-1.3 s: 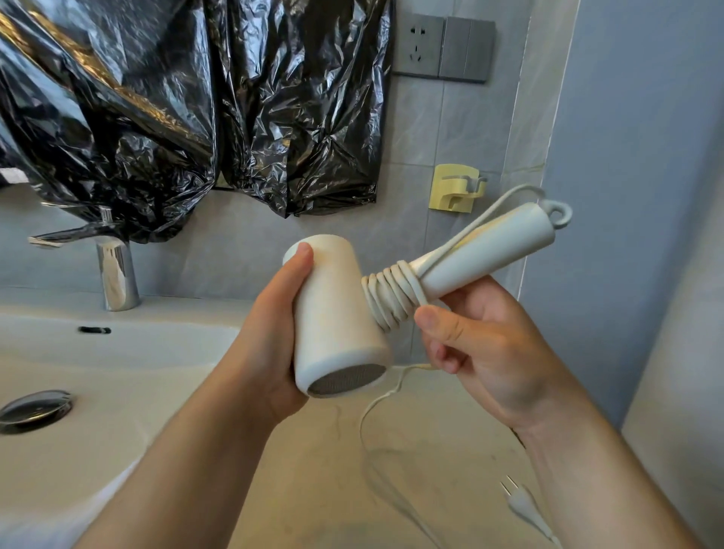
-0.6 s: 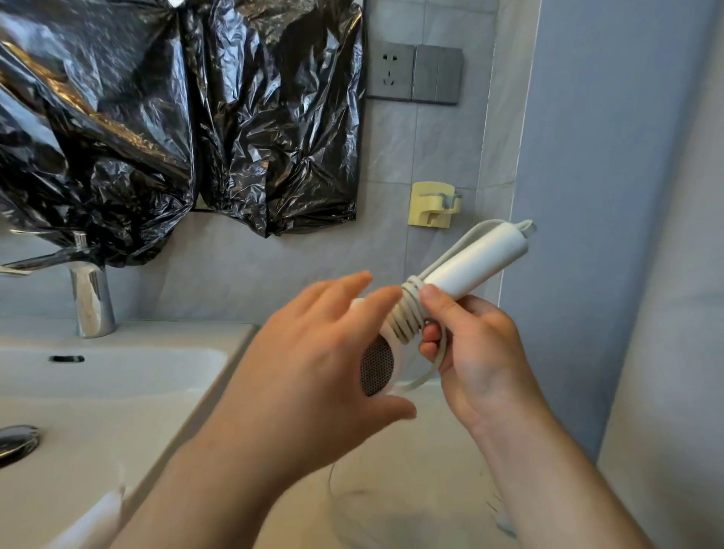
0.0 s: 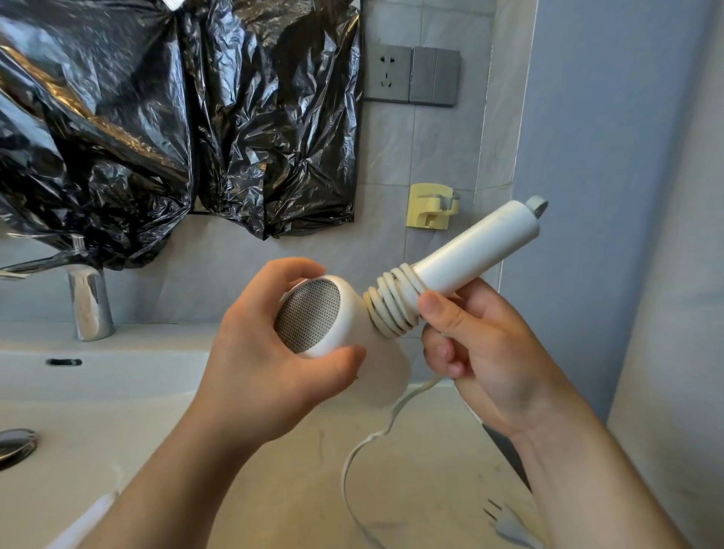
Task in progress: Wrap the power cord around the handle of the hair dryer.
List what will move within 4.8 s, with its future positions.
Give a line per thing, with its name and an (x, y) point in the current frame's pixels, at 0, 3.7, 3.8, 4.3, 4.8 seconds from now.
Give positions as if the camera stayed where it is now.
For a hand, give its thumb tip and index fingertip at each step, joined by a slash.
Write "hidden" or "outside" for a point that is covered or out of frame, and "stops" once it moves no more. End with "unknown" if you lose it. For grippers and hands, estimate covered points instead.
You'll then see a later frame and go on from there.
white hair dryer with cord: (385, 303) (340, 362) (346, 378) (336, 332) (305, 286)
left hand: (360, 360)/(332, 278) (332, 363)/(352, 343) (357, 392)/(347, 327) (362, 344)/(265, 247) (330, 308)/(184, 214)
right hand: (418, 302)/(417, 299) (396, 374)/(399, 362) (410, 370)/(411, 357) (402, 342)/(382, 334) (373, 326)/(358, 295)

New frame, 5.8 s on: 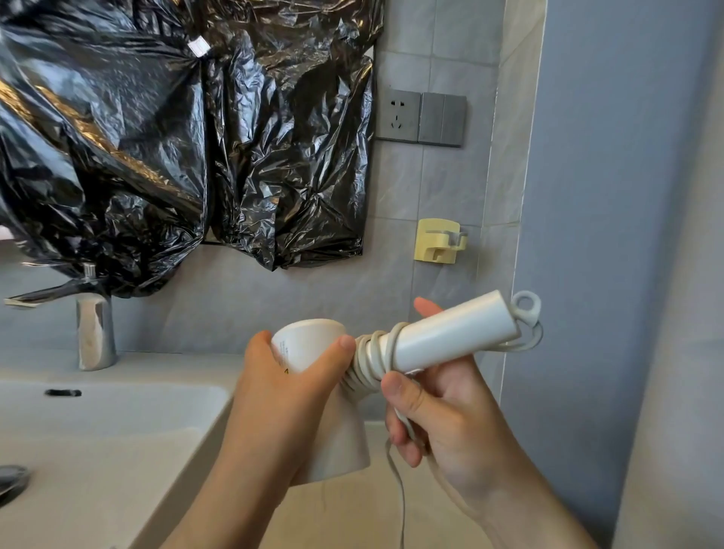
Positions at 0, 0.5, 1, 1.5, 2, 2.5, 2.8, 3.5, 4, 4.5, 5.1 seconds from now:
white hair dryer with cord: (368, 362) (347, 362) (349, 363) (360, 372) (350, 373) (356, 378) (362, 432) (342, 401) (326, 364) (350, 387) (357, 447)
left hand: (349, 340)/(302, 330) (378, 345)/(317, 339) (374, 368)/(317, 293) (370, 375)/(318, 320) (353, 374)/(316, 333) (384, 437)/(337, 332) (365, 491)/(354, 374) (322, 422)/(314, 360) (337, 382)/(279, 329) (367, 435)/(326, 365) (337, 478)/(344, 375)
right hand: (381, 385)/(402, 308) (365, 396)/(364, 334) (378, 389)/(371, 346) (379, 420)/(363, 361) (378, 445)/(365, 365) (399, 416)/(368, 385) (445, 503)/(435, 493) (393, 387)/(391, 400) (371, 374)/(368, 377) (375, 402)/(377, 348) (413, 470)/(414, 457)

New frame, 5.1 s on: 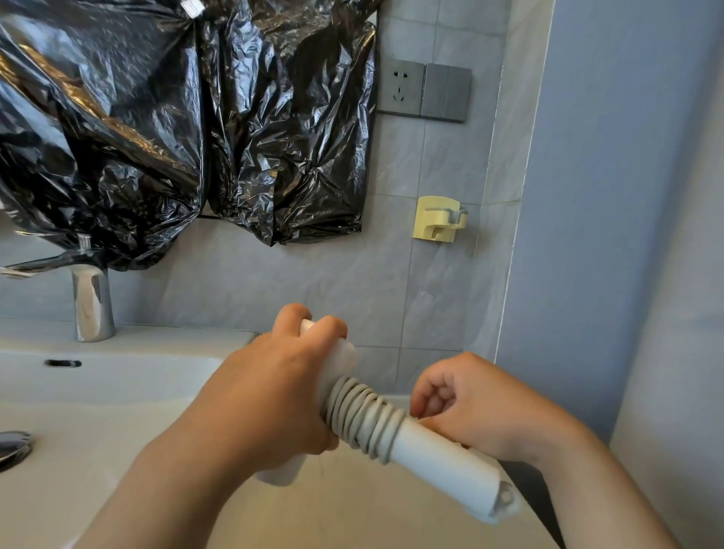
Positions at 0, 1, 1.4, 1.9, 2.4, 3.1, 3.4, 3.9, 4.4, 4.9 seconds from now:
white hair dryer with cord: (356, 413) (335, 338) (323, 327) (344, 345) (357, 424) (356, 362) (359, 361) (321, 326) (342, 328) (359, 408)
left hand: (337, 441)/(345, 345) (325, 359)/(292, 303) (327, 349)/(278, 293) (353, 390)/(319, 325) (343, 462)/(347, 349) (328, 377)/(323, 311) (337, 377)/(326, 310) (324, 348)/(268, 295) (357, 361)/(297, 309) (378, 450)/(358, 434)
right hand: (410, 434)/(411, 423) (389, 342)/(383, 327) (374, 346)/(365, 317) (412, 354)/(417, 351) (423, 435)/(422, 416) (426, 346)/(407, 335) (430, 341)/(415, 330) (389, 341)/(373, 326) (407, 311)/(424, 299) (396, 351)/(395, 333)

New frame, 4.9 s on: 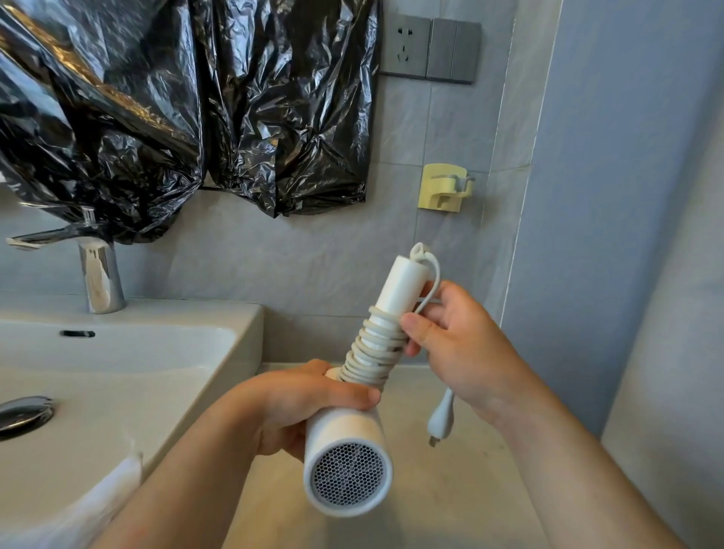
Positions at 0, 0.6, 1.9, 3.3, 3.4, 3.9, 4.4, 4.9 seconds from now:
white hair dryer with cord: (364, 371) (388, 450) (408, 494) (427, 508) (427, 505) (430, 515) (422, 518) (418, 517)
left hand: (383, 410)/(364, 398) (405, 496)/(404, 466) (394, 415)/(404, 387) (421, 438)/(406, 472) (424, 440)/(398, 459) (446, 425)/(449, 396) (445, 429)/(449, 425) (441, 435)/(419, 423)
right hand: (401, 316)/(400, 298) (401, 391)/(392, 354) (519, 418)/(505, 402) (458, 413)/(444, 406) (457, 415)/(445, 412) (461, 412)/(450, 419) (466, 406)/(463, 424) (455, 419)/(448, 423)

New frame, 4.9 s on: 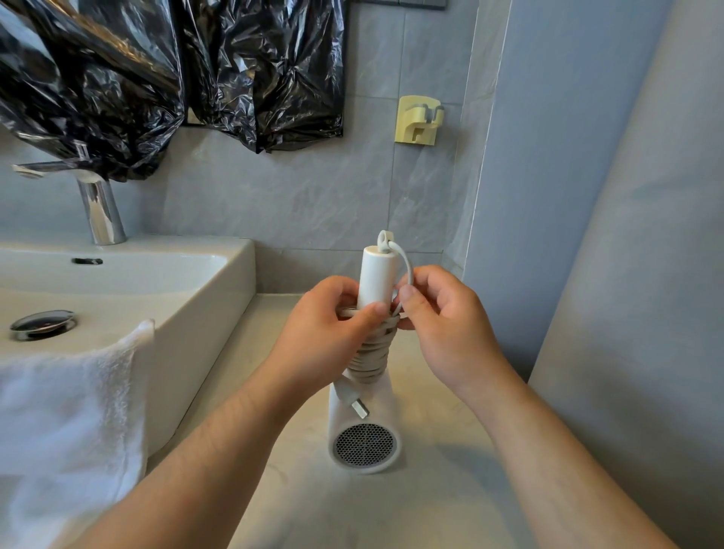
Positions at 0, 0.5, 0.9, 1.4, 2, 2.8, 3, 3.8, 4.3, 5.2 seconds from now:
left hand: (389, 302)/(374, 299) (323, 314)/(347, 298) (360, 347)/(376, 304) (354, 309)/(344, 308) (374, 279)/(337, 301) (383, 291)/(337, 316) (377, 285)/(336, 316) (375, 284)/(372, 282) (374, 294)/(368, 293) (375, 292)/(371, 294)
right hand: (399, 289)/(394, 292) (386, 309)/(402, 307) (388, 309)/(400, 306) (384, 311)/(399, 307) (377, 307)/(397, 313) (377, 304)/(395, 325) (385, 294)/(387, 319) (374, 294)/(382, 304) (375, 297)/(383, 295) (379, 292)/(386, 296)

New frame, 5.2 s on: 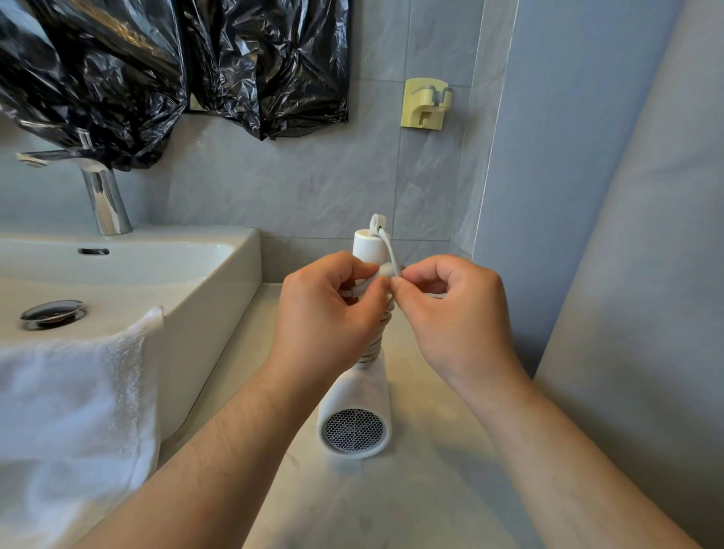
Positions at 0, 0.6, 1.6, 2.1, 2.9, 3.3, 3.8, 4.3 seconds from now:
white hair dryer with cord: (365, 349) (365, 344) (367, 342) (364, 350) (349, 347) (352, 344) (354, 345) (336, 322)
left hand: (385, 277)/(381, 279) (369, 278)/(375, 279) (374, 273)/(387, 251) (398, 322)/(393, 304) (377, 321)/(374, 302) (374, 293)/(358, 273) (353, 267)/(370, 260) (288, 261)/(310, 258)
right hand: (389, 277)/(396, 281) (390, 279)/(402, 281) (391, 284)/(390, 273) (397, 291)/(394, 273) (386, 324)/(384, 318) (387, 321)/(382, 312) (384, 343)/(376, 367) (375, 327)/(362, 355)

